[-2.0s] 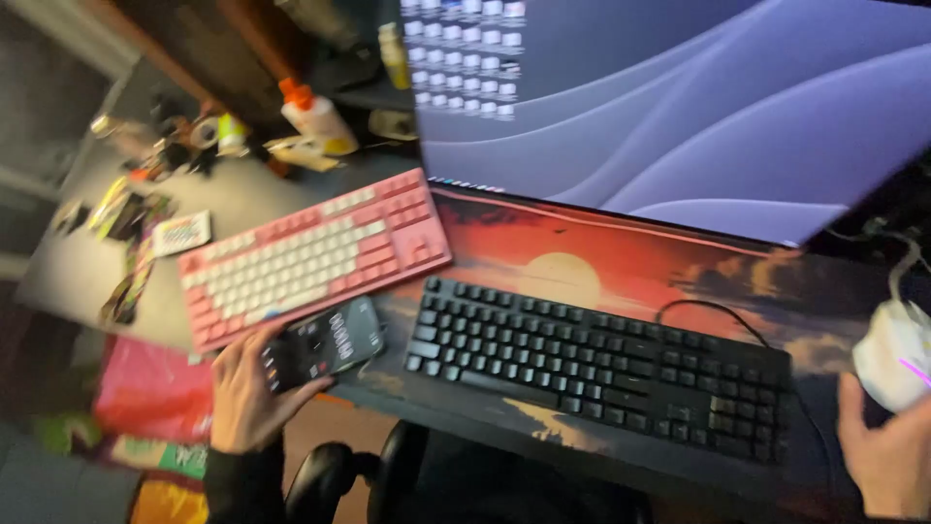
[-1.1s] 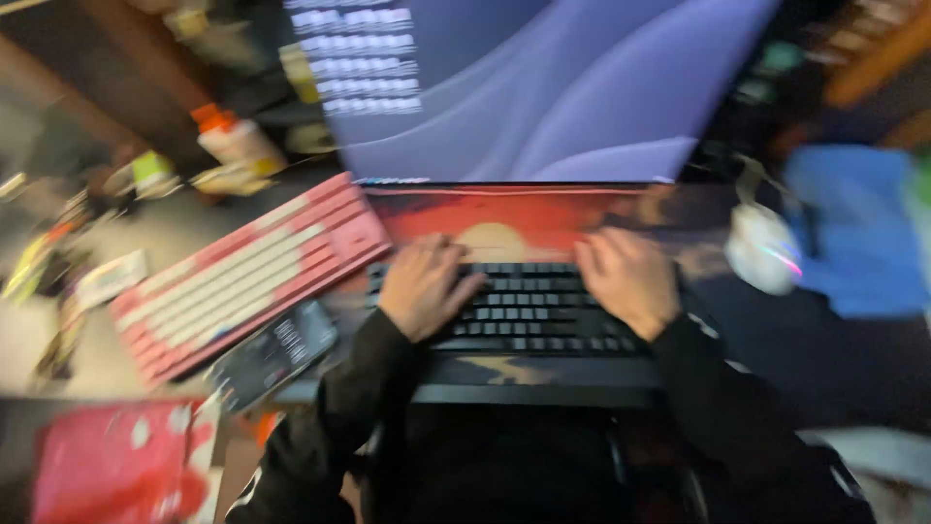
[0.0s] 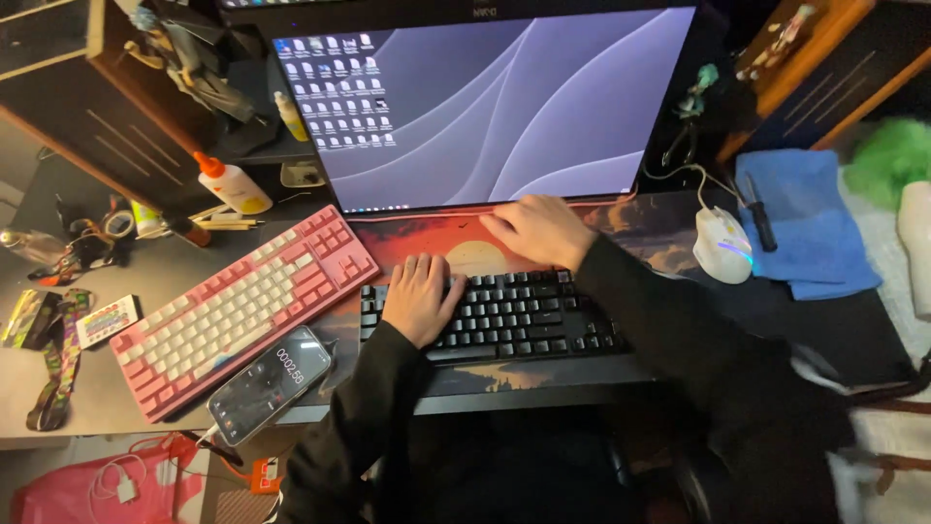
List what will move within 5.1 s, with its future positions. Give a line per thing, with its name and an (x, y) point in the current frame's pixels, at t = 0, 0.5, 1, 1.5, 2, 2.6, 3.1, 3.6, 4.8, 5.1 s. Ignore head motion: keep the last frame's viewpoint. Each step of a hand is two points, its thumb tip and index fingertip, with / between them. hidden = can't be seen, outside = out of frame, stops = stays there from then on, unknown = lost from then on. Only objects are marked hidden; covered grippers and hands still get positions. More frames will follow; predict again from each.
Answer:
black-handled screwdriver: (759, 217) (759, 217) (763, 218) (639, 232) (616, 236) stops
thin metal tweezers: hidden hidden hidden hidden hidden (728, 183) (602, 217) stops
left hand: (465, 279)/(442, 279) (461, 282)/(441, 280) (463, 277)/(443, 279) (461, 278)/(443, 281) (460, 275)/(441, 279) (458, 273)/(441, 274) (454, 278)/(437, 278) (408, 294)/(397, 287) (483, 267)/(475, 263) (483, 265)/(473, 265)
right hand: (485, 221)/(512, 235) (560, 186)/(567, 191) (748, 211)/(768, 199) (657, 241)/(653, 222) (726, 181)/(738, 178) (718, 210)/(721, 207) (615, 238)/(617, 233) (554, 277)/(572, 278) (489, 257)/(510, 268) (494, 255)/(512, 269)

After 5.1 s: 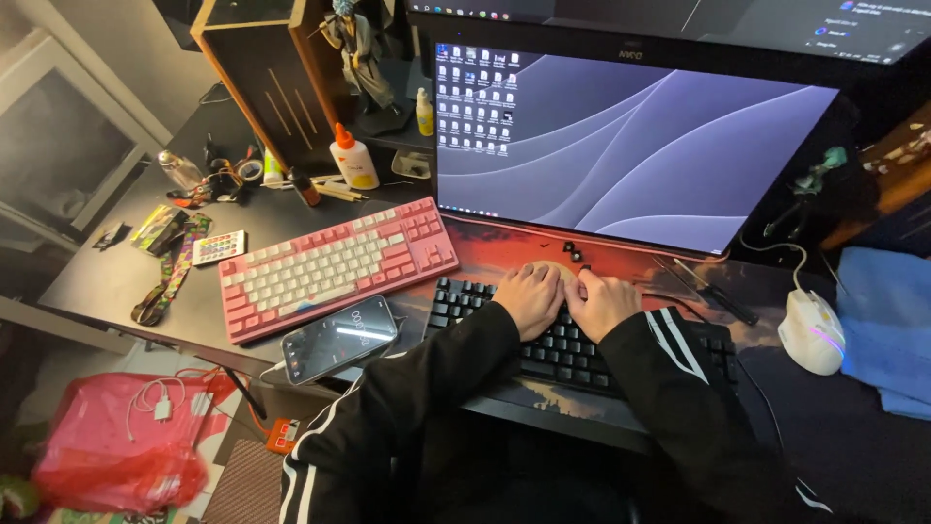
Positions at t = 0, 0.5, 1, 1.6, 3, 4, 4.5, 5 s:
white wired mouse: (812, 332) (812, 332) (812, 332) (805, 320) (794, 322) (796, 322) (805, 320) (796, 322)
left hand: (562, 288)/(551, 285) (565, 287)/(554, 284) (577, 286)/(560, 285) (579, 286)/(561, 293) (569, 246)/(568, 238) (588, 305)/(570, 287) (589, 301)/(571, 290) (571, 288)/(557, 285)
right hand: (575, 280)/(589, 299) (562, 234)/(581, 242) (699, 277)/(699, 272) (788, 324)/(800, 292) (781, 327)/(784, 294) (780, 327)/(786, 295) (788, 327)/(801, 295) (784, 328)/(791, 296)

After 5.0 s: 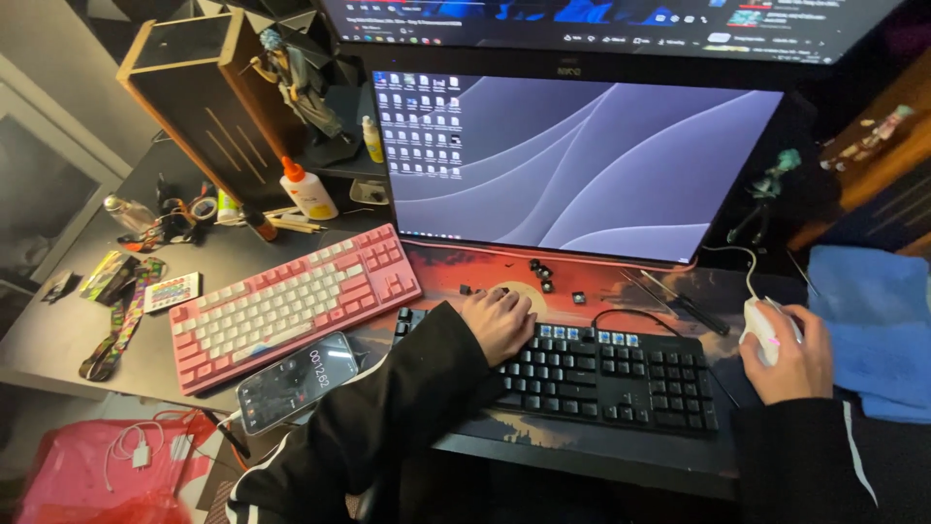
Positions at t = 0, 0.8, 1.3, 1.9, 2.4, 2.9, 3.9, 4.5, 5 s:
left hand: (535, 313)/(520, 310) (505, 310)/(502, 305) (469, 334)/(474, 313) (496, 294)/(501, 280) (528, 342)/(516, 323) (544, 338)/(517, 323) (526, 271)/(487, 271) (392, 345)/(389, 328) (264, 348)/(239, 327)
right hand: (756, 339)/(759, 306) (760, 335)/(759, 303) (759, 338)/(762, 307) (761, 337)/(762, 306) (761, 338)/(767, 305) (761, 337)/(764, 307) (760, 335)/(767, 306) (759, 335)/(764, 301) (747, 321)/(744, 335)

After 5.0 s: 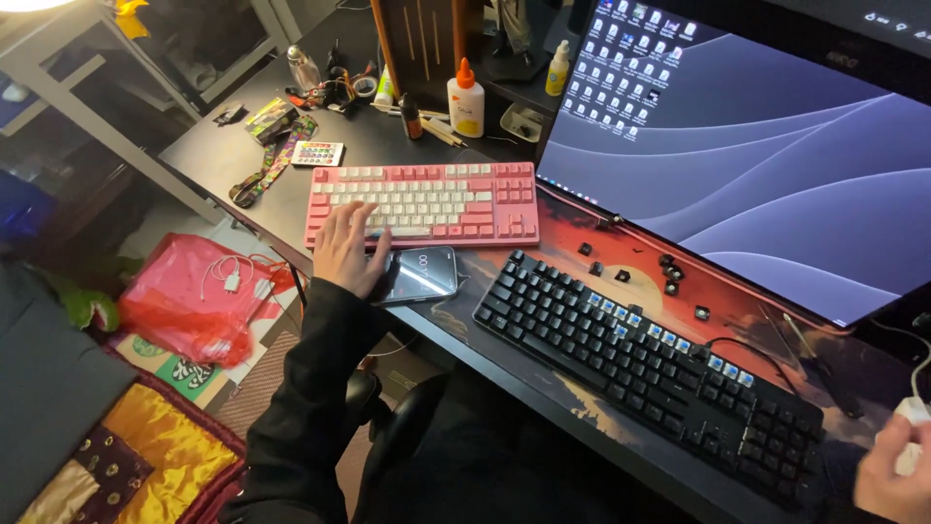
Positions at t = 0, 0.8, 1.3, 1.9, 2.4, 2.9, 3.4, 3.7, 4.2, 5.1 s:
white wired mouse: (913, 434) (915, 451) (915, 451) (915, 451) (915, 451) (915, 451) (915, 451) (915, 451) (915, 451) outside
left hand: (390, 232)/(374, 205) (385, 227)/(364, 209) (400, 235)/(388, 214) (431, 231)/(430, 195) (422, 247)/(420, 211) (422, 249)/(419, 213) (401, 246)/(389, 217) (395, 246)/(380, 217) (417, 247)/(408, 214) (398, 251)/(397, 229)
right hand: (898, 415)/(885, 428) (494, 271)/(493, 263) (522, 288)/(523, 281) (577, 319)/(578, 305) (836, 401)/(857, 376) (859, 405)/(875, 374) (518, 235)/(521, 203) (477, 220)/(483, 187) (447, 223)/(452, 195) (911, 386)/outside

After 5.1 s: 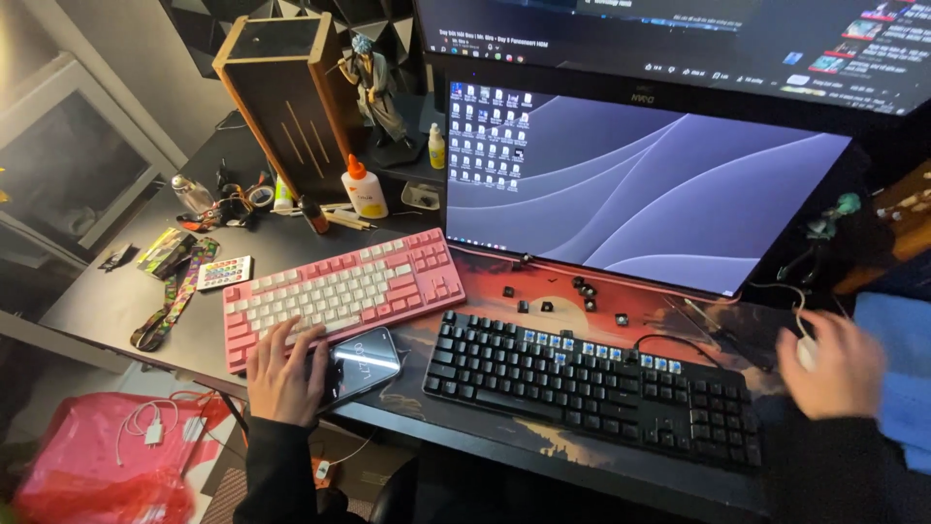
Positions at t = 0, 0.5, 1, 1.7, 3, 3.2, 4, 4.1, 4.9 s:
white wired mouse: (812, 351) (821, 372) (818, 371) (815, 370) (820, 373) (819, 371) (812, 367) stops
left hand: (323, 350)/(317, 328) (302, 344)/(283, 322) (303, 351)/(291, 325) (301, 349)/(299, 325) (478, 379)/(478, 346) (494, 343)/(489, 329) (532, 315)/(518, 315) stops
right hand: (784, 332)/(792, 310) (802, 368)/(824, 332) (784, 361)/(807, 328) (802, 373)/(815, 343) stops

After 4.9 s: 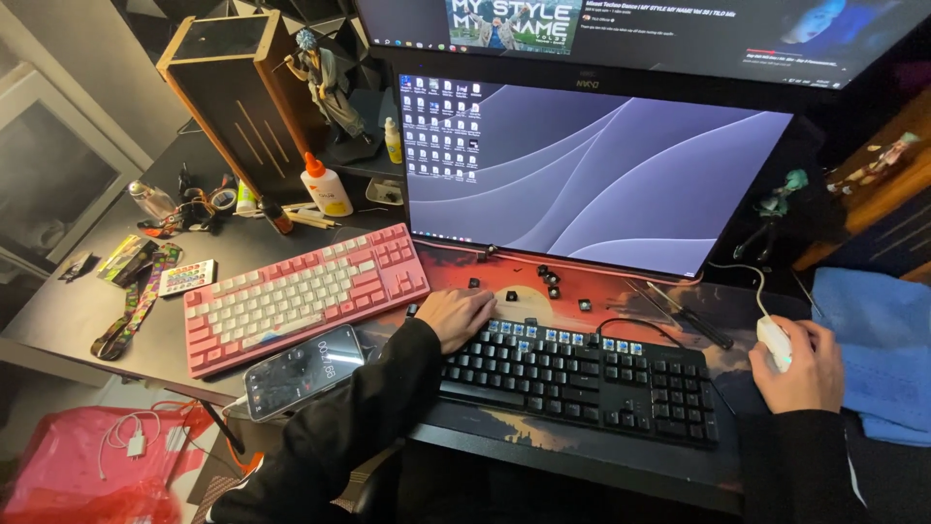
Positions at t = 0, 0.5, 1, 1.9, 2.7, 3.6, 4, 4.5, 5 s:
left hand: (492, 303)/(486, 307) (495, 301)/(483, 306) (501, 305)/(485, 311) (524, 271)/(490, 291) (490, 294)/(471, 308) (494, 295)/(478, 310) (497, 332)/(474, 351) (525, 285)/(501, 286) (527, 283)/(513, 270)
right hand: (762, 348)/(774, 320) (765, 349)/(783, 322) (765, 348)/(793, 326) (761, 351)/(781, 324) stops

